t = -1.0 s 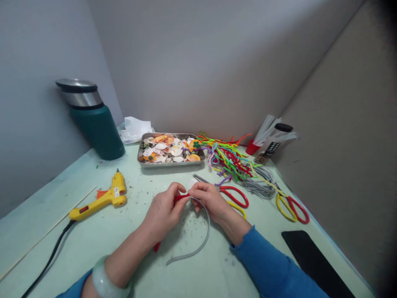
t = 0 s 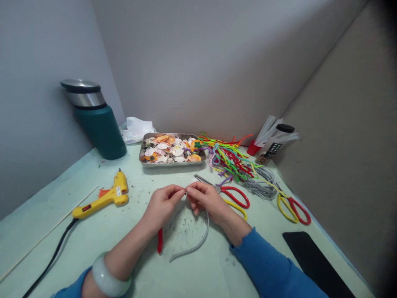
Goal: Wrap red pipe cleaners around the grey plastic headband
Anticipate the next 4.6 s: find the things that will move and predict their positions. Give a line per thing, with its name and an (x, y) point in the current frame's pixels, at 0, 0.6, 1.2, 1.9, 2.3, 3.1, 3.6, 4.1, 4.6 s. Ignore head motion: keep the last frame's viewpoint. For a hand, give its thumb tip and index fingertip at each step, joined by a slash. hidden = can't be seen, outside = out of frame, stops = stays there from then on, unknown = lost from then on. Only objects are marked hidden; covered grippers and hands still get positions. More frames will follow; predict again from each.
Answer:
grey headband partly wrapped in red: (186, 191) (186, 198) (185, 196) (183, 195) (184, 195) (187, 198) (193, 198) (192, 200) (192, 203)
left hand: (185, 190)/(187, 194) (187, 194)/(183, 203) (187, 192)/(183, 203) (183, 190)/(180, 202) (185, 191)/(182, 203) (186, 194)/(182, 205) (192, 198)/(189, 204) (190, 198)/(186, 206) (191, 201)/(187, 208)
right hand: (187, 189)/(187, 193) (187, 194)/(185, 196) (188, 194)/(184, 196) (189, 199)/(183, 199) (190, 200)/(185, 200) (188, 197)/(192, 196) (191, 195)/(194, 194) (192, 192)/(194, 193) (189, 200)/(190, 198)

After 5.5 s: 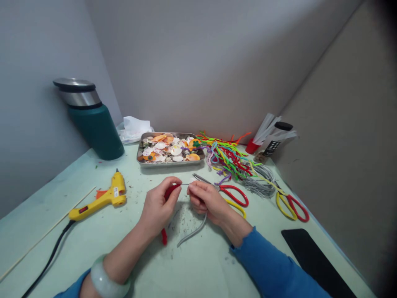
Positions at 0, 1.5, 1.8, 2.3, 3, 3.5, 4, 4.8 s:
grey headband partly wrapped in red: (184, 185) (158, 166) (157, 166) (159, 165) (160, 166) (159, 166) (161, 168) (189, 186)
left hand: (180, 188)/(181, 185) (185, 192)/(191, 204) (185, 195)/(193, 207) (187, 197)/(195, 209) (188, 201)/(194, 213) (188, 199)/(194, 211) (189, 202)/(195, 215) (184, 188)/(184, 194)
right hand: (189, 185)/(191, 194) (189, 190)/(186, 190) (189, 192)/(186, 192) (190, 194)/(189, 194) (190, 198)/(190, 198) (190, 197)/(190, 199) (192, 201)/(192, 200) (190, 187)/(186, 185)

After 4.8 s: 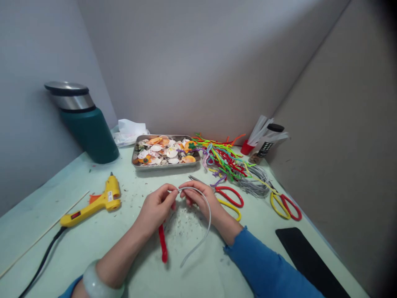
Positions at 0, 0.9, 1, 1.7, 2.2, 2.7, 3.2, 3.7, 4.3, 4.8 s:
grey headband partly wrapped in red: (184, 188) (181, 195) (181, 195) (182, 196) (182, 196) (187, 199) stops
red pipe cleaner: hidden hidden hidden hidden hidden hidden hidden (243, 156) (252, 141) (263, 143)
left hand: (179, 190)/(179, 196) (179, 196)/(179, 197) (179, 196)/(179, 197) (181, 195)/(179, 198) (183, 194)/(180, 202) (186, 197)/(183, 205) (188, 199)/(185, 205) stops
right hand: (184, 189)/(181, 188) (183, 194)/(186, 195) (183, 194)/(186, 196) (183, 195)/(185, 196) (184, 195)/(186, 196) (225, 166)/(224, 161) (246, 154)/(243, 162) (253, 156)/(254, 161) (286, 144)/(276, 147) (300, 143)/(291, 145)

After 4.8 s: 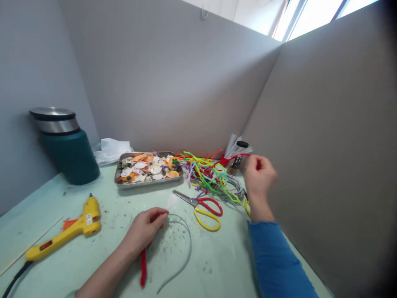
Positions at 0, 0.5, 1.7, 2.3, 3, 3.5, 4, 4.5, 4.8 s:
red pipe cleaner: (231, 158) (263, 139) (150, 199) (156, 207) (157, 206) (158, 207) (156, 206) (154, 207) (155, 202)
left hand: (169, 213)/(170, 216) (167, 214)/(170, 215) (153, 198)/(154, 197) (157, 201)/(155, 203) (159, 204)/(158, 203) (162, 205)/(162, 211) (158, 203)/(158, 208) (157, 203)/(153, 207) (155, 200)/(156, 205)
right hand: (254, 157)/(249, 159) (292, 155)/(286, 152) (169, 207)/(167, 213) (162, 210)/(161, 212) (168, 210)/(164, 210) (168, 207)/(165, 210) (168, 204)/(166, 207) (209, 216)/(204, 207) (205, 215)/(198, 203)

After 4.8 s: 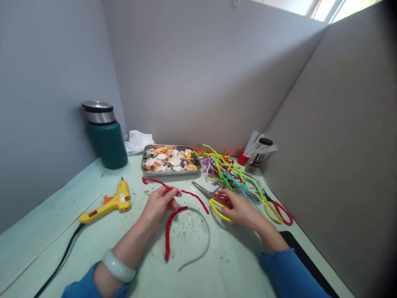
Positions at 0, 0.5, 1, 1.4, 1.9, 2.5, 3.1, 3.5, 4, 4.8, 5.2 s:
scissors with red and yellow handles: (210, 195) (207, 202) (207, 204) (205, 204) (205, 205) (203, 208) (204, 208) (203, 208) (203, 209) (202, 209) (203, 206)
right hand: (224, 208)/(217, 196) (213, 214)/(207, 196) (213, 215)/(206, 198) (213, 214)/(205, 199) (211, 216)/(205, 202) (206, 220)/(201, 209) (207, 221)/(202, 208) (206, 222)/(202, 209) (204, 220)/(201, 212) (203, 219)/(205, 218) (207, 216)/(203, 207)

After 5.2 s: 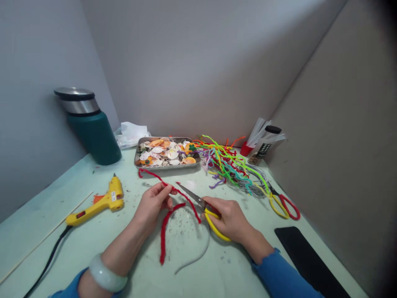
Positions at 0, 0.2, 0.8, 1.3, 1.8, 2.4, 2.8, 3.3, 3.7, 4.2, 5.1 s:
scissors with red and yellow handles: (202, 203) (206, 199) (209, 198) (213, 195) (209, 194) (204, 201) (202, 202) stops
left hand: (174, 185)/(174, 192) (174, 184)/(173, 191) (172, 186)/(172, 185) (172, 185)/(172, 185) (174, 187)/(175, 186) (173, 185)/(173, 184) stops
right hand: (206, 214)/(202, 203) (207, 211)/(205, 200) (216, 208)/(211, 194) (222, 205)/(215, 194) (217, 207)/(208, 193) (212, 212)/(204, 198) stops

